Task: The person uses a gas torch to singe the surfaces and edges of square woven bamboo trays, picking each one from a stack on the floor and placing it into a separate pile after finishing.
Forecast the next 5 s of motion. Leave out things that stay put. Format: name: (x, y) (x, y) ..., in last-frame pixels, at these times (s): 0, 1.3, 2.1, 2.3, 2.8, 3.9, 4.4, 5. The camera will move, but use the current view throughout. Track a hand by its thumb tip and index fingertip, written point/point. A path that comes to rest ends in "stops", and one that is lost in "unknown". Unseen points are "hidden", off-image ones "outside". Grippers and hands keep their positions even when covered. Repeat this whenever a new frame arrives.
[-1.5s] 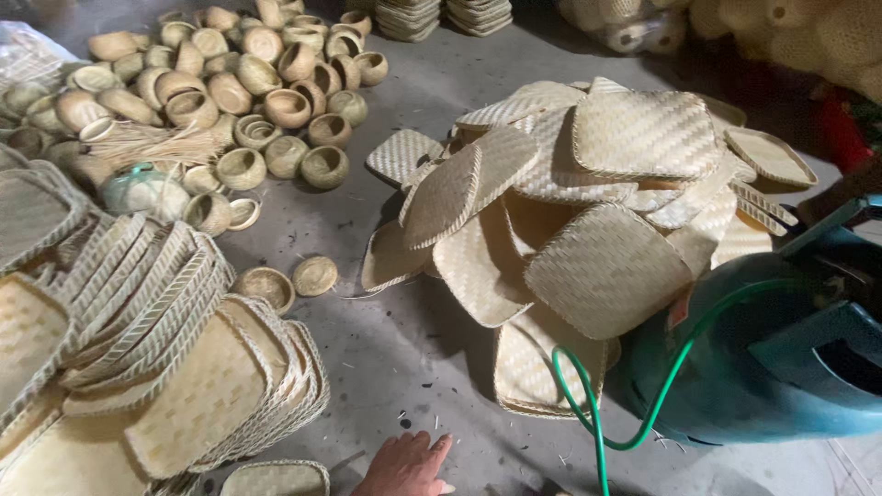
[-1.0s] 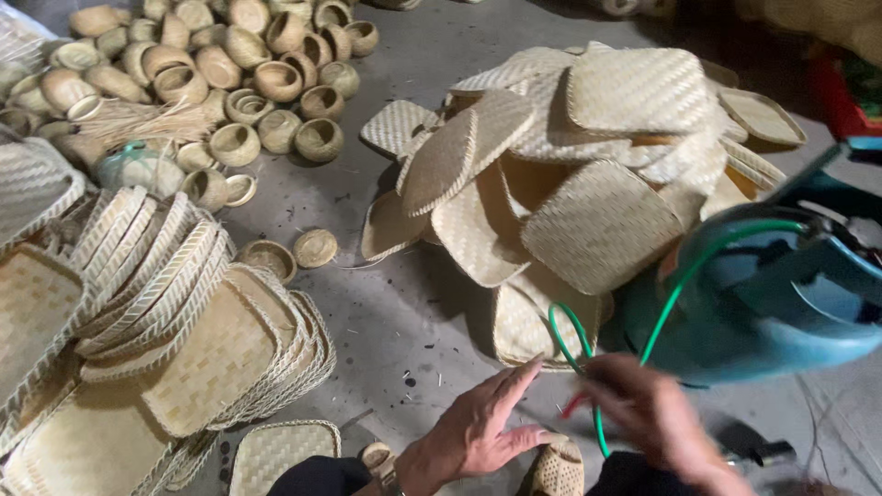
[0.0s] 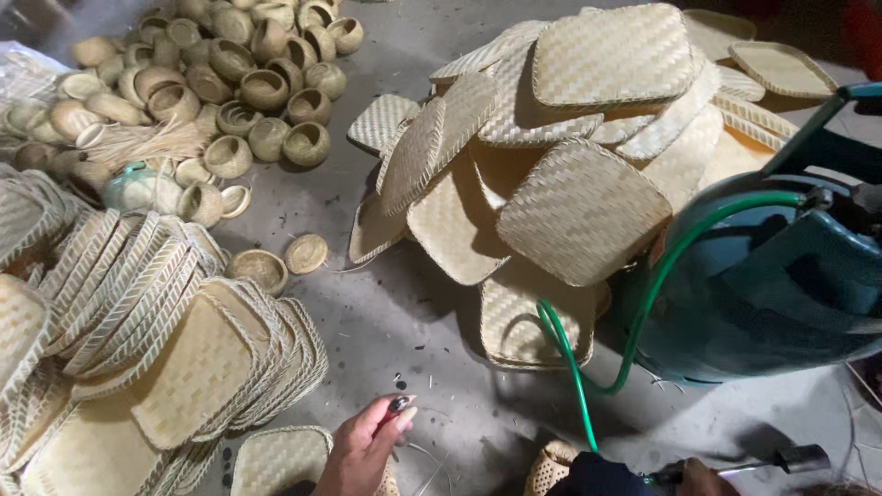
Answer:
gas torch with green hose: (737, 468) (306, 293) (183, 393) (227, 370) (236, 363) (238, 369) (377, 337) (373, 349)
red lighter: (395, 408) (311, 363) hidden hidden hidden (336, 432) (233, 351) (241, 311)
left hand: (405, 417)/(409, 398) (318, 363)/(344, 317) (319, 425)/(325, 383) (350, 429)/(353, 384) (353, 443)/(345, 384) (357, 439)/(344, 385) (242, 359)/(262, 336) (243, 314)/(269, 307)
right hand: (678, 430)/(678, 457) (374, 336)/(393, 278) (286, 373)/(338, 361) (303, 347)/(355, 357) (322, 355)/(356, 375) (311, 407)/(345, 390) (433, 385)/(449, 408) (428, 400)/(440, 430)

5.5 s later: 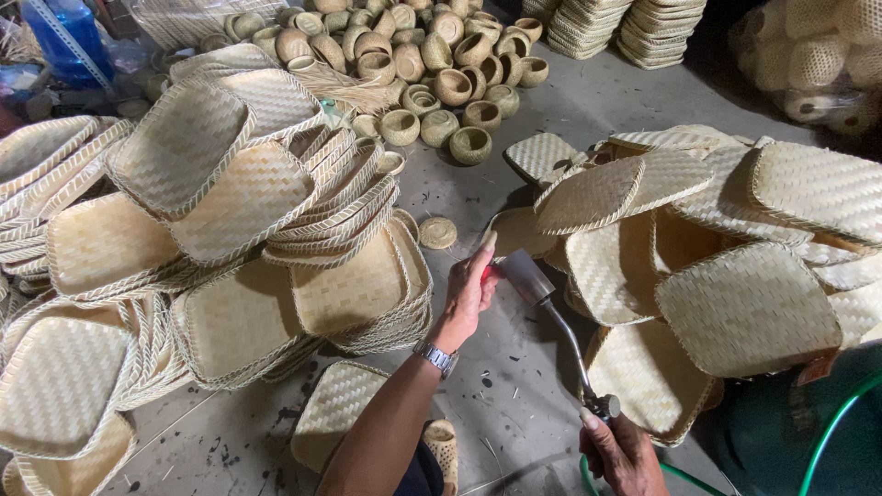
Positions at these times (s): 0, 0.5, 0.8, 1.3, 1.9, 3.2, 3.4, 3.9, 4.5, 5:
gas torch with green hose: (573, 344) (574, 344) (649, 312) (724, 338) (713, 343) (640, 342) (617, 345) (608, 343) (624, 352) (609, 355)
red lighter: (489, 270) (478, 266) (536, 337) (708, 380) hidden hidden hidden hidden hidden hidden
left hand: (485, 242)/(487, 267) (464, 246)/(482, 264) (546, 349)/(549, 353) (701, 394)/(719, 384) (702, 398)/(703, 371) (643, 431)/(632, 391) (634, 429)/(622, 371) (641, 449)/(641, 407) (329, 255)/(343, 270) (334, 245)/(337, 244)
right hand: (588, 410)/(588, 441) (590, 414)/(587, 437) (625, 394)/(624, 414) (709, 409)/(738, 399) (820, 418)/(837, 414) (610, 429)/(604, 403) (600, 430)/(598, 424) (599, 435)/(599, 441) (599, 422)/(609, 417) (596, 423)/(607, 405)

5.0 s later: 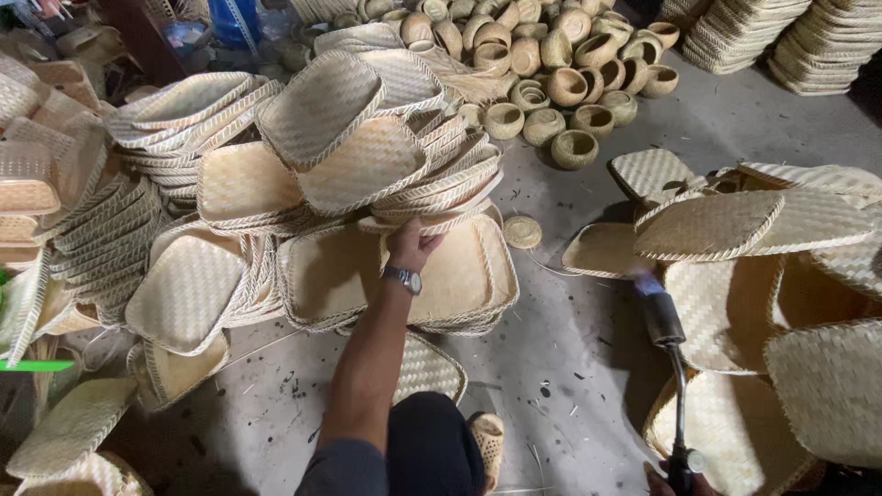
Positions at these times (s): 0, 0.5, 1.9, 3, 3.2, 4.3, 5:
gas torch with green hose: (681, 393) (675, 394) (664, 385) (783, 331) (775, 365) (712, 315) (805, 319)
square woven bamboo tray: (427, 222) (427, 287) (580, 222) (593, 254) (595, 252) (623, 279) (632, 374)
left hand: (417, 215)/(420, 215) (419, 320)/(419, 320) (496, 252)/(498, 236) (509, 260)/(510, 249) (510, 260)/(515, 249) (529, 279)/(534, 272) (572, 280)/(573, 255)
right hand: (648, 459)/(666, 444) (647, 472)/(662, 459) (692, 460)/(708, 451) (796, 411)/(820, 427) (793, 434)/(791, 445) (701, 393)/(712, 387) (752, 406)/(766, 410)

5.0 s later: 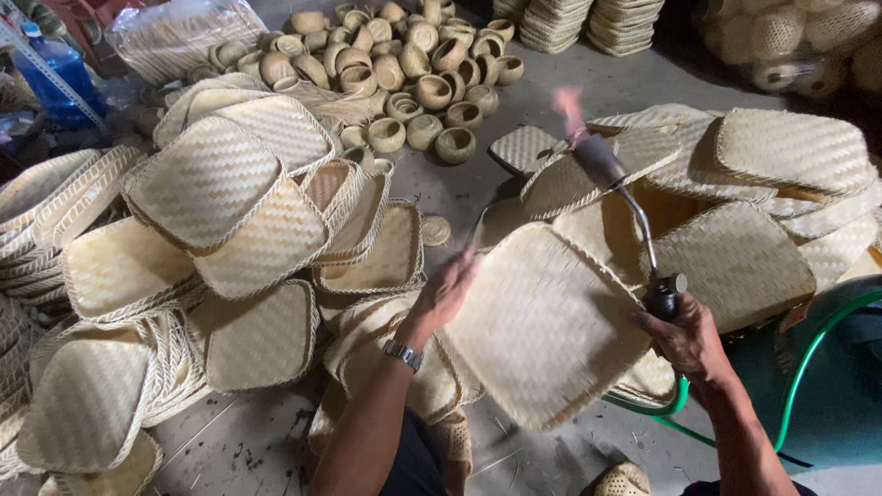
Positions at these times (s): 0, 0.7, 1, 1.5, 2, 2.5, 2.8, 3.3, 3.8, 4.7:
gas torch with green hose: (645, 234) (549, 298) (527, 338) (564, 304) (593, 301) (591, 280) (543, 250) (635, 243) (616, 253) (594, 306)
square woven bamboo tray: (546, 325) (483, 245) (436, 211) (427, 212) (441, 230) (453, 250) (463, 261) (514, 290) (541, 344) (487, 272)
left hand: (472, 263)/(468, 243) (415, 255)/(419, 252) (373, 248)/(377, 242) (367, 253)/(369, 246) (375, 249)/(383, 248) (386, 253)/(391, 249) (397, 256)/(397, 249) (458, 276)/(465, 259) (534, 304)/(526, 294) (438, 260)/(447, 273)
right hand: (635, 315)/(645, 314) (577, 357)/(577, 354) (557, 385)/(573, 384) (596, 355)/(604, 354) (625, 349)/(640, 350) (627, 331)/(644, 331) (585, 298)/(574, 286) (615, 323)/(627, 310) (581, 336)/(593, 328) (623, 360)/(625, 380)

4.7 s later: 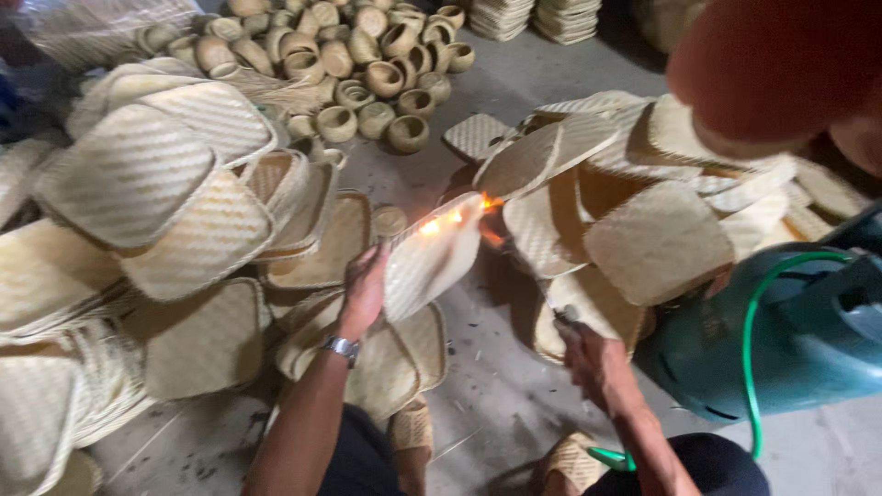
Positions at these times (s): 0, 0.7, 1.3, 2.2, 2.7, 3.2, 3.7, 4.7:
gas torch with green hose: (535, 282) (495, 272) (482, 311) (520, 206) (506, 222) (529, 251) (494, 254) (533, 195)
square woven bamboo tray: (433, 256) (432, 249) (396, 211) (378, 217) (388, 222) (373, 203) (389, 207) (415, 217)
left hand: (383, 247)/(394, 259) (364, 249)/(370, 243) (320, 239)/(336, 223) (293, 235)/(309, 218) (299, 238)/(321, 221) (291, 241)/(307, 226) (309, 240)/(319, 236) (344, 234)/(361, 225)
right hand: (562, 331)/(564, 350) (534, 330)/(537, 336) (530, 352)/(536, 355) (566, 250)/(575, 255) (556, 272)/(555, 266) (583, 310)/(574, 296) (543, 298)/(541, 302) (568, 244)/(583, 264)

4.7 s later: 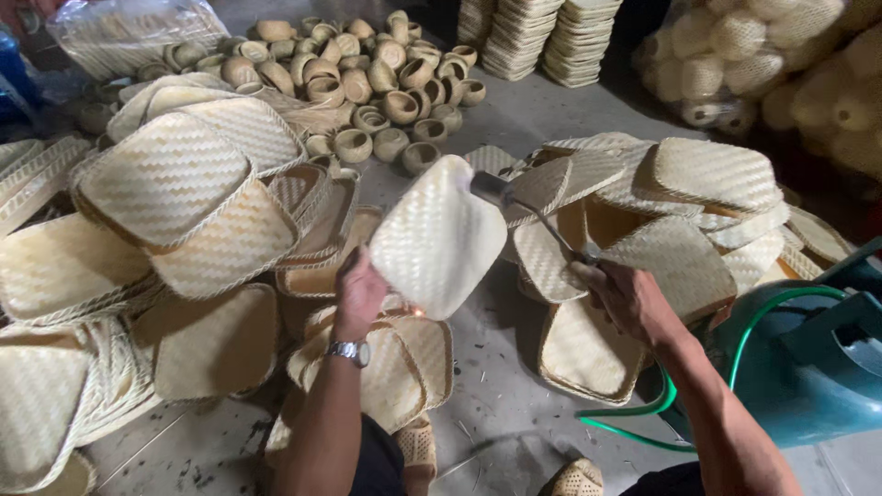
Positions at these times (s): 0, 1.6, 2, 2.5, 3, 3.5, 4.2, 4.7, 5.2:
gas torch with green hose: (549, 225) (721, 287) (668, 288) (618, 298) (588, 310) (582, 314) (531, 304) (512, 290) (542, 282)
square woven bamboo tray: (438, 237) (546, 139) (632, 173) stops
square woven bamboo tray: (369, 378) (369, 378) (369, 378) (369, 378) (368, 380) (363, 392) (443, 294) (445, 272) (417, 246)
left hand: (364, 249)/(380, 241) (489, 205)/(486, 189) (403, 315)/(385, 314) (359, 363)/(313, 385) (371, 366)/(356, 340) (374, 341)/(369, 335) (396, 287)/(395, 282) (394, 279)/(383, 269) (369, 265)/(370, 256)
right hand: (581, 271)/(592, 291) (706, 372)/(685, 391) (673, 360)/(656, 384) (634, 366)/(629, 393) (611, 372)/(609, 393) (604, 374)/(602, 400) (547, 363)/(554, 365) (542, 335)/(549, 337) (560, 336)/(570, 341)

